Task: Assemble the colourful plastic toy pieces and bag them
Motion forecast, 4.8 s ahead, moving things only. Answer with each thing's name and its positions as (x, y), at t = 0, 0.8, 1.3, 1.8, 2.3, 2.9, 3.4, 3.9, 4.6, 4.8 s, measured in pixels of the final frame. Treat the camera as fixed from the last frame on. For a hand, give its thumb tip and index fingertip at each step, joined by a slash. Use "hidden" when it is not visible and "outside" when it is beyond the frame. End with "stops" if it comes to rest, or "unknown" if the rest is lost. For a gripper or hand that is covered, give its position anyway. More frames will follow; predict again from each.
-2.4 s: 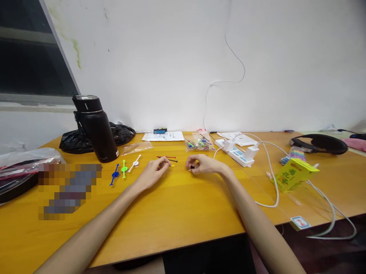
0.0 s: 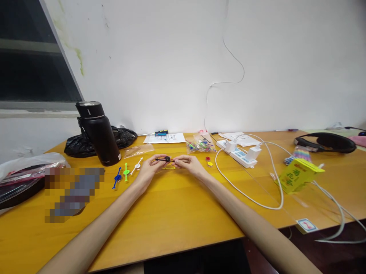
black plastic disc: (167, 159) (168, 157) (167, 157) (165, 158) (163, 157) (126, 194) stops
black plastic stick: (166, 160) (166, 155) (165, 156) (164, 157) (162, 157) (125, 200) (124, 197) (125, 191) stops
red plastic disc: (208, 159) (208, 159) (208, 159) (208, 159) (208, 159) (208, 159) (208, 159) (192, 160) (171, 161) (169, 159)
left hand: (167, 160)/(167, 156) (168, 160)/(168, 155) (169, 161)/(168, 156) (168, 161)/(166, 156) (165, 159)/(164, 157) (129, 196)/(128, 193) (126, 191)/(123, 191) (178, 163)/(179, 166) (172, 159)/(171, 157) (170, 157)/(167, 155)
right hand: (175, 161)/(174, 161) (173, 162)/(173, 162) (170, 165)/(171, 165) (168, 168)/(168, 168) (167, 170)/(167, 169) (168, 176)/(165, 177) (189, 159)/(186, 160) (205, 158)/(201, 156) (178, 159)/(173, 155) (176, 164)/(171, 161)

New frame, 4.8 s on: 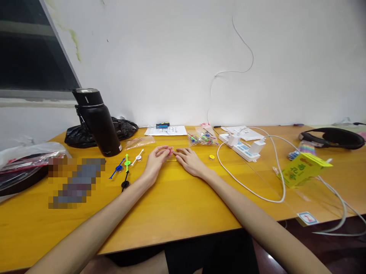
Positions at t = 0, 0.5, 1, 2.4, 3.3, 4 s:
red plastic disc: (170, 151) (166, 149) (168, 148) (173, 149) (167, 150) (140, 175)
red plastic stick: (177, 152) (175, 151) (176, 155) (170, 148) (168, 150) (142, 179)
left hand: (171, 149)/(169, 147) (167, 147)/(164, 145) (169, 148)/(168, 146) (177, 153)/(177, 146) (168, 148)/(171, 149) (149, 169)/(147, 162)
right hand: (177, 156)/(172, 153) (183, 153)/(182, 153) (182, 155)/(184, 156) (176, 152)/(177, 153) (174, 155)/(174, 157) (204, 158)/(202, 156)

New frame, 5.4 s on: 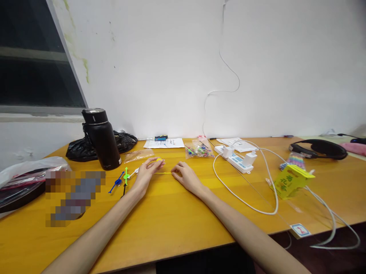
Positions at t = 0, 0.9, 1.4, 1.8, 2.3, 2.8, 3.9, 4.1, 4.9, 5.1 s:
yellow plastic disc: (158, 160) (164, 161) (164, 160) (168, 164) (168, 163) (169, 163) (174, 167) (175, 171) (148, 177) (148, 183)
yellow plastic stick: (164, 173) (166, 174) (176, 159) (173, 154) (165, 161) (167, 165) (174, 168) (175, 174) (154, 179) (153, 185)
left hand: (162, 160)/(159, 159) (166, 162)/(165, 159) (165, 161)/(165, 158) (170, 166)/(170, 161) (170, 167)/(169, 161) (170, 167)/(169, 160) (172, 169)/(172, 165) (174, 172)/(174, 169) (155, 177)/(153, 178) (154, 181)/(150, 182)
right hand: (174, 173)/(172, 173) (176, 173)/(177, 173) (181, 161)/(183, 163) (181, 158)/(180, 156) (175, 163)/(175, 161) (174, 164)/(174, 164) (179, 161)/(177, 159) (179, 163)/(178, 161) (176, 166)/(172, 165) (176, 169)/(172, 166)

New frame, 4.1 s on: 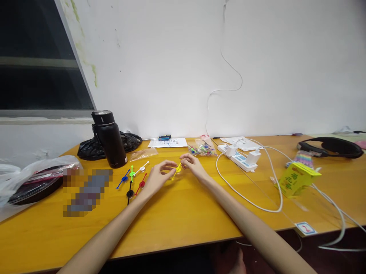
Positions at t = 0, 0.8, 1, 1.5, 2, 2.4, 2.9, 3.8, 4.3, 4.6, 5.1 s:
yellow plastic disc: (178, 169) (152, 174) (152, 180) stops
yellow plastic stick: (177, 170) (158, 175) (157, 181) (156, 182) (150, 182) (150, 182) (150, 182) (150, 182) (150, 182) (150, 182) (147, 180)
small clear plastic bag: (144, 154) (144, 154) (144, 154) (144, 154) (144, 154) (147, 152) (146, 153) (177, 157) (170, 157) (150, 145) (144, 148)
left hand: (177, 169)/(177, 167) (159, 174)/(156, 175) (157, 178)/(154, 179) (157, 174)/(152, 180) (148, 160)/(146, 162) (144, 157)/(143, 158) (145, 162)/(144, 162) (170, 170)/(172, 157) (168, 165)/(168, 148) (157, 150)/(148, 139) (140, 141)/(144, 141)
right hand: (181, 161)/(181, 159) (179, 164)/(175, 163) (179, 166)/(175, 164) (180, 167)/(176, 166) (187, 164)/(183, 164) (186, 164)/(182, 164) (186, 164)/(182, 165) (187, 157)/(185, 153) (184, 156)/(183, 152) (169, 169)/(167, 168) (156, 177)/(153, 176)

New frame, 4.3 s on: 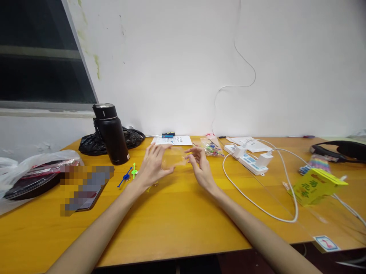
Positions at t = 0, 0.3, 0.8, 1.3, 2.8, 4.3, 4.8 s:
black plastic disc: (132, 193) (132, 193) (132, 193) (132, 193) (132, 193) (131, 194) (119, 194)
black plastic stick: (132, 199) (132, 199) (132, 199) (132, 199) (132, 199) (132, 195) (117, 197)
red plastic disc: (144, 183) (144, 183) (144, 183) hidden (151, 165) hidden hidden
red plastic stick: (143, 185) (143, 185) (143, 185) hidden (150, 166) hidden hidden
yellow plastic disc: (156, 180) (156, 180) (155, 181) (187, 124) hidden hidden hidden
yellow plastic stick: (150, 188) (150, 188) (151, 182) (185, 123) hidden hidden hidden
small clear plastic bag: (176, 156) (155, 142) (148, 145) (169, 148) hidden hidden hidden
left hand: (173, 165)/(173, 147) (161, 149)/(153, 137) (144, 138)/(148, 139) (172, 158)/(168, 144) unknown
right hand: (191, 156)/(190, 152) (174, 169)/(172, 167) (160, 177)/(156, 176) (191, 121)/(190, 120) (156, 158)/(150, 160) (144, 178)/(134, 174) (130, 180)/(127, 182)

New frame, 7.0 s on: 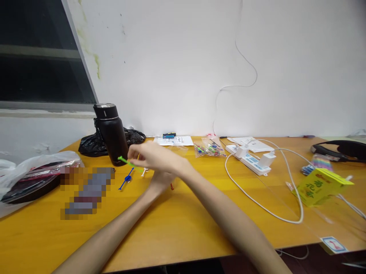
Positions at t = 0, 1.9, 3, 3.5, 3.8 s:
green stick-and-disc toy: (128, 161) hidden (172, 162) stops
white stick-and-disc toy: (145, 171) (139, 152) hidden hidden hidden
small clear plastic bag: (178, 151) (175, 168) (175, 159) (175, 156) (176, 155)
right hand: (133, 161)/(131, 162) (154, 147)/(147, 147) (167, 132)/(160, 135) unknown

